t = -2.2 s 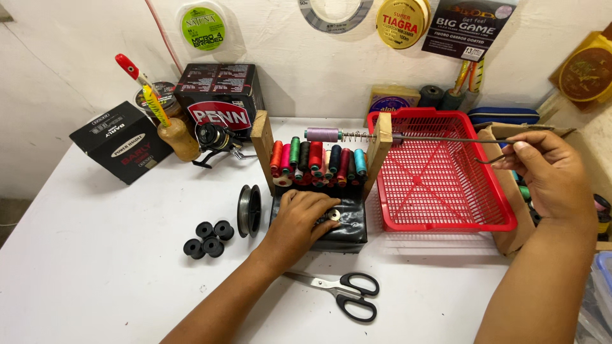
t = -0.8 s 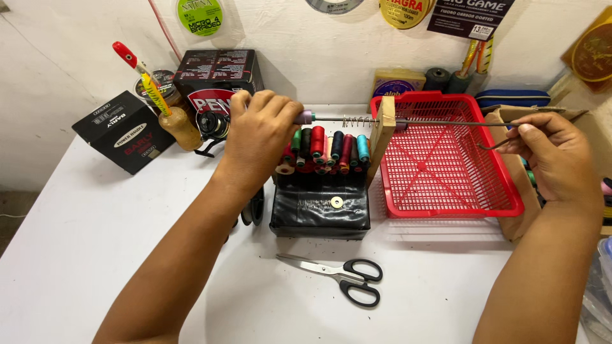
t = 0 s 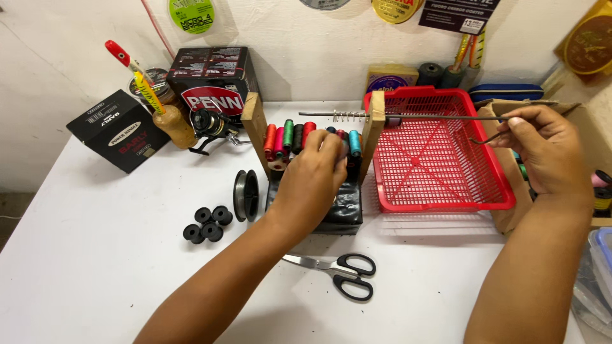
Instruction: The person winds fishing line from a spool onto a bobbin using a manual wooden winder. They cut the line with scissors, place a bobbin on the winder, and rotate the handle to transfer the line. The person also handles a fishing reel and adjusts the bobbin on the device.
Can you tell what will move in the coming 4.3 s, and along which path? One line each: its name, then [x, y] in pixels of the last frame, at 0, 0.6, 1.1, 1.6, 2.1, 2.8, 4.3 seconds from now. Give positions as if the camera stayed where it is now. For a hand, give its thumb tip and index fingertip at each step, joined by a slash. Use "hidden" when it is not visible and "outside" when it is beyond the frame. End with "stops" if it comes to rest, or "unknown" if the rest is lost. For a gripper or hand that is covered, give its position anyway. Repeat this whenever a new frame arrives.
metal crank rod: [435, 117] [458, 118] [445, 119] [436, 118] [418, 115] [414, 117] [412, 116]
lavender thread spool: [342, 147] [347, 140] [350, 134] [346, 139] stops
left hand: [344, 161]/[337, 155] [362, 146]/[352, 137] [339, 147]/[344, 154] [291, 115]/[295, 108] [292, 148]/[281, 135] [271, 169]/[261, 164] [280, 170]/[302, 105]

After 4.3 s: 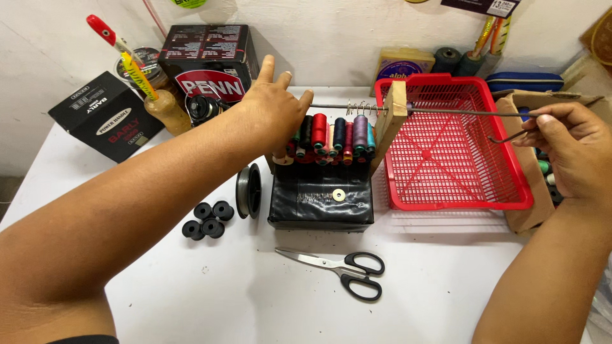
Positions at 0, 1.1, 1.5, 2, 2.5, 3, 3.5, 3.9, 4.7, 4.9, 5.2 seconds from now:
metal crank rod: [453, 112] [465, 116] [462, 118] [466, 117] [433, 130] stops
bright pink thread spool: hidden hidden hidden [263, 84] [324, 154] [360, 158] [367, 194] [358, 202] [365, 214] [370, 209] [369, 210]
left hand: [285, 161]/[310, 90] [285, 153]/[312, 77] [280, 141]/[311, 59] [261, 116]/[268, 16] [329, 195]/[338, 111] [332, 149]/[385, 141] [336, 196]/[362, 170] [345, 215]/[346, 189] [350, 204]/[351, 200] [349, 193]/[352, 183] [374, 228]/[376, 201]

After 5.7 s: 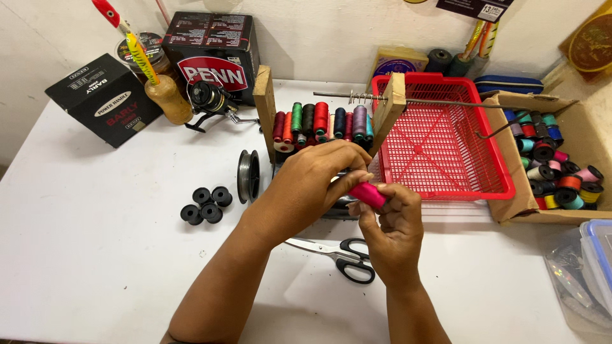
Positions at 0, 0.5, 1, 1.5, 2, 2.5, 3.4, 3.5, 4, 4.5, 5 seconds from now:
bright pink thread spool: [368, 195] [387, 194] [396, 173] [388, 174] [345, 138] [301, 102] [300, 97] [303, 97] [319, 96] [334, 99] [332, 98]
left hand: [368, 175]/[363, 176] [357, 170]/[351, 178] [356, 208]/[348, 217] [344, 193]/[336, 188] [346, 144]/[350, 131] [296, 103]/[307, 104] [295, 103]/[298, 92] [296, 100]/[307, 99] [311, 95]/[315, 103] [325, 100]/[327, 110] [330, 104]/[332, 117]
right hand: [362, 209]/[381, 192] [382, 208]/[399, 190] [393, 186]/[406, 156] [391, 186]/[399, 156] [345, 157]/[352, 128] [424, 113]/[424, 95] [528, 103]/[523, 97] [531, 103]/[524, 98] [572, 105]/[592, 94] [513, 103]/[523, 93] [513, 103]/[521, 94]

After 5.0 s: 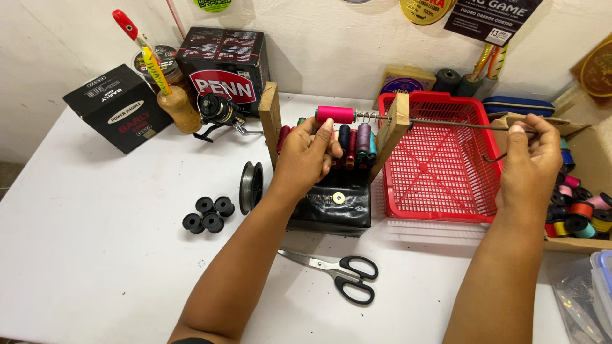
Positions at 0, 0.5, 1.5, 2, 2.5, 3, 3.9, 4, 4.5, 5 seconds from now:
small metal washer: [338, 198] [338, 198] [338, 198] [338, 198] [338, 198] [338, 198] [341, 200] [342, 200] [358, 177] [377, 149]
left hand: [332, 120]/[335, 133] [332, 127]/[337, 127] [329, 136]/[313, 101] [331, 137]/[317, 102] [328, 140]/[310, 106] [333, 173]/[328, 177] [295, 170]/[297, 150] [296, 172]/[298, 151] [308, 183]/[306, 163] [318, 200]/[325, 185]
right hand: [519, 126]/[528, 116] [518, 128]/[528, 118] [519, 127]/[523, 119] [520, 134]/[517, 125] [517, 136]/[513, 128] [549, 132]/[549, 122] [342, 206]/[338, 198] [343, 205]/[339, 199] [346, 208]/[350, 204] [385, 153]/[378, 148]

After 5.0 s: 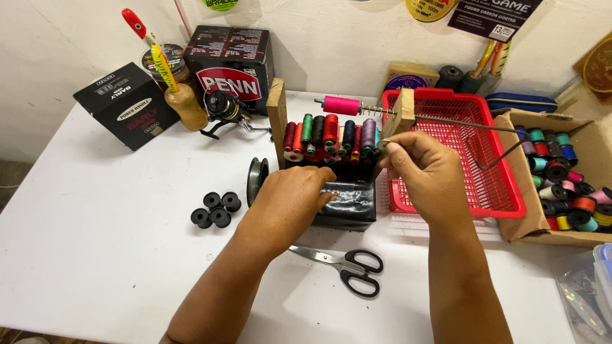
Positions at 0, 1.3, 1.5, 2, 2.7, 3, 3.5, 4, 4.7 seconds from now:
small metal washer: [382, 144] [347, 160] [337, 140] [316, 102] [326, 102] stops
metal coil spring: [336, 195] [336, 195] [336, 195] [336, 195] [336, 195] [336, 195] [332, 195] [354, 141] [306, 102]
left hand: [324, 194]/[331, 179] [346, 168]/[353, 145] [331, 148]/[334, 125] [313, 112]/[315, 94] [322, 110]/[324, 97] [315, 121]/[325, 80] [332, 201]/[326, 188] [352, 156]/[350, 140] [310, 109]/[306, 99]
right hand: [390, 147]/[383, 143] [347, 165]/[346, 158] [369, 166]/[366, 151] [526, 126]/[532, 117] [510, 121]/[528, 108] [504, 120]/[519, 107] [503, 121]/[518, 107] [501, 122]/[509, 112] [505, 126]/[506, 116]

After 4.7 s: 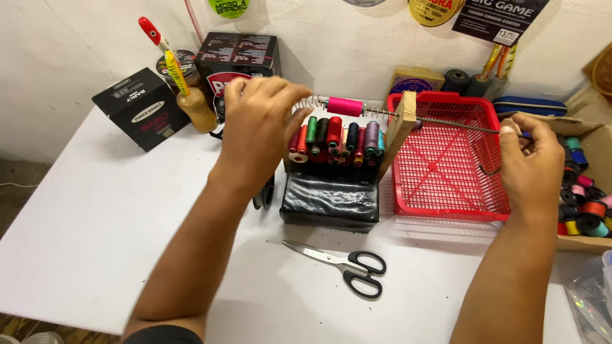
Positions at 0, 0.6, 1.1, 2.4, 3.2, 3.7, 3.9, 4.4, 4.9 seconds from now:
metal crank rod: [455, 124] [456, 123] [454, 121] [438, 119] [435, 119] [437, 117] [436, 117] [394, 114] [380, 112]
metal coil spring: [306, 102] [313, 100] [315, 104] [317, 109] [307, 106] stops
left hand: [311, 109]/[307, 99] [306, 104]/[297, 102] [313, 110]/[311, 100] [308, 114]/[310, 108] [306, 101]/[306, 75] [268, 105]/[272, 94] [279, 109]/[283, 99] [290, 115]/[284, 99] [292, 116]/[277, 96]
right hand: [507, 126]/[509, 116] [507, 134]/[504, 118] [518, 131]/[515, 124] [498, 126]/[488, 120] [488, 124]/[481, 118] [490, 125]/[484, 119] [483, 125]/[480, 119] [458, 123]/[449, 114] [442, 119]/[433, 111]

